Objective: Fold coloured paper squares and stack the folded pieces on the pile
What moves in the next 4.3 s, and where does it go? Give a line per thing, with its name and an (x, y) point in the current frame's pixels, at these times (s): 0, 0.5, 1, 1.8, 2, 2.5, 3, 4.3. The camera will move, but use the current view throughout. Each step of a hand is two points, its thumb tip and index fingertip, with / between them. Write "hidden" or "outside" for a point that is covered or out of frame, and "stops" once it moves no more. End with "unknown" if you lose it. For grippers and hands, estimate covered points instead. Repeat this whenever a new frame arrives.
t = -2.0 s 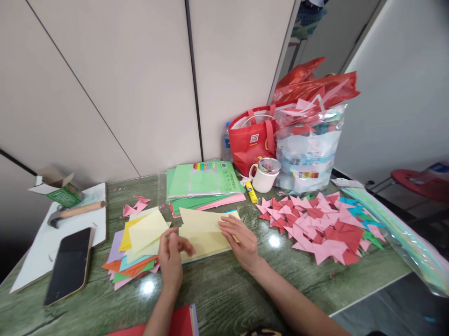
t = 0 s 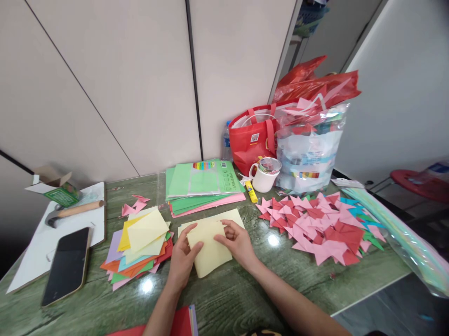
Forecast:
left hand: (202, 242)/(195, 223) (202, 242)/(197, 227) (202, 242)/(197, 230) (202, 242)/(197, 227) (202, 242)/(197, 228) (203, 243)/(198, 231) (196, 239)/(190, 228) (203, 244)/(205, 235)
right hand: (216, 236)/(218, 223) (218, 233)/(220, 230) (218, 233)/(220, 231) (219, 232)/(221, 232) (220, 232)/(221, 232) (219, 233)/(222, 230) (217, 244)/(218, 234) (221, 236)/(224, 233)

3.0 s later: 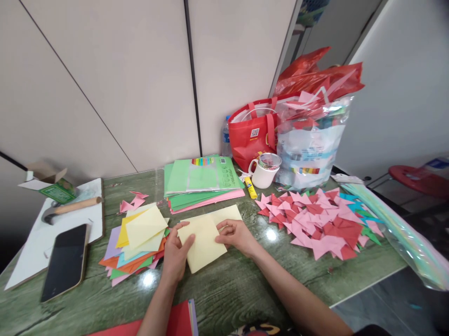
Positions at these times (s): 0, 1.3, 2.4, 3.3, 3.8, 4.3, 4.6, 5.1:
pale yellow paper sheet: (203, 243) (209, 242) (208, 246) (211, 237) (212, 235) (212, 234) (213, 230) (211, 225)
left hand: (195, 236)/(188, 224) (202, 240)/(204, 231) (194, 236)/(199, 236) (204, 239)/(210, 238) (204, 239)/(210, 238) (204, 239)/(209, 238) (204, 240)/(211, 237) (201, 236)/(205, 227)
right hand: (215, 240)/(217, 230) (220, 232)/(223, 229) (220, 237)/(223, 232) (222, 230)/(224, 226) (224, 230)/(225, 225) (224, 228)/(226, 223) (225, 223)/(227, 220) (224, 223)/(226, 219)

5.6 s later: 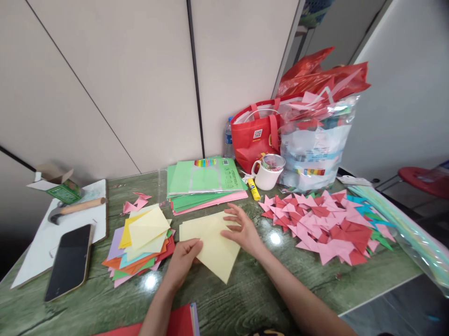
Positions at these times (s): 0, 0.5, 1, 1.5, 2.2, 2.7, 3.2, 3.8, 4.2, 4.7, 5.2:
pale yellow paper sheet: (218, 250) (226, 273) (225, 275) (220, 271) (229, 261) (229, 257) (146, 217) (148, 228) stops
pale yellow paper sheet: (198, 228) (198, 228) (198, 228) (198, 228) (198, 228) (198, 228) (198, 228) (210, 235) (209, 229) (200, 232) (198, 238)
left hand: (205, 243)/(209, 253) (212, 253)/(203, 267) (211, 254)/(200, 265) (207, 250)/(203, 265) (208, 249)/(212, 258) (208, 244)/(210, 238) (153, 233)/(153, 242) (150, 241)/(151, 243) (155, 243)/(155, 242) (186, 232)/(190, 229) (194, 234)/(190, 221)
right hand: (222, 233)/(227, 207) (216, 248)/(211, 239) (219, 246)/(214, 243) (226, 226)/(223, 223) (221, 234)/(222, 232) (227, 228)/(228, 225) (218, 235)/(216, 227) (213, 251)/(210, 243) (217, 243)/(211, 243) stops

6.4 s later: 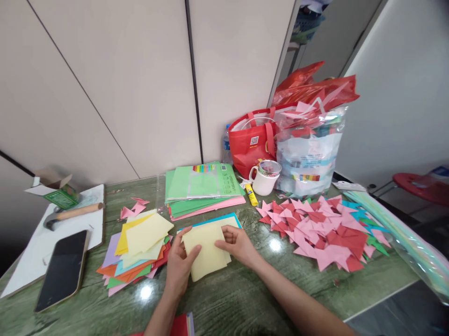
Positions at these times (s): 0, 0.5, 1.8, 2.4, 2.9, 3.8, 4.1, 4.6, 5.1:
left hand: (202, 246)/(191, 228) (203, 246)/(191, 223) (203, 247)/(193, 229) (203, 248)/(193, 230) (204, 248)/(193, 227) (202, 246)/(205, 240) (198, 243)/(202, 243) (195, 241)/(199, 242) (197, 242)/(202, 246)
right hand: (216, 245)/(216, 236) (219, 241)/(221, 234) (221, 239)/(221, 235) (222, 239)/(221, 235) (222, 238)/(223, 234) stops

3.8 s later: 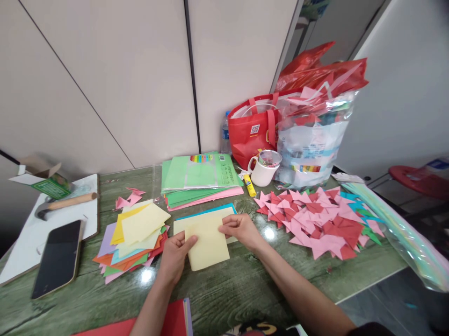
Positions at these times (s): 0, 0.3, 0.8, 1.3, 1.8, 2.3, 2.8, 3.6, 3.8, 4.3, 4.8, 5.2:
pale yellow paper sheet: (207, 245) (208, 244) (206, 249) (209, 245) (210, 238) (209, 238) (205, 234) (208, 230) (209, 230) (207, 236) (208, 241) (213, 236)
left hand: (198, 237)/(201, 230) (194, 233)/(198, 233) (190, 232)/(195, 233) (192, 232)/(198, 236) (204, 241)/(209, 241) (205, 240)/(207, 245) (202, 237)/(203, 246) (201, 238)/(206, 236) (202, 238)/(206, 235) (194, 233)/(201, 235) (201, 238)/(208, 237) (202, 237)/(211, 239)

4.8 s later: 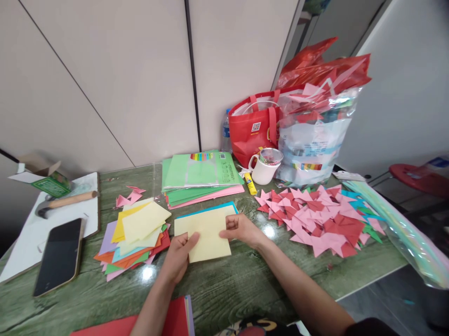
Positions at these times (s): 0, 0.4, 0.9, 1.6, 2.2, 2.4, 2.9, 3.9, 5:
pale yellow paper sheet: (208, 239) (214, 235) (226, 274) (224, 268) (226, 249) (226, 244) (153, 203) (124, 226) (124, 226)
pale yellow paper sheet: (200, 218) (200, 218) (200, 218) (200, 218) (200, 218) (200, 218) (200, 218) (204, 224) (200, 238)
left hand: (202, 236)/(209, 235) (203, 235)/(211, 238) (218, 254)/(202, 267) (215, 251)/(205, 267) (211, 247)/(214, 261) (208, 244)/(209, 258) (157, 226)/(166, 229) (185, 237)/(195, 242) unknown
right hand: (221, 236)/(222, 231) (223, 226)/(223, 221) (214, 252)/(209, 249) (218, 233)/(216, 228) (223, 222)/(223, 223) (227, 215)/(225, 215) (217, 232)/(214, 217) (212, 238)/(210, 240) (208, 256)/(198, 255)

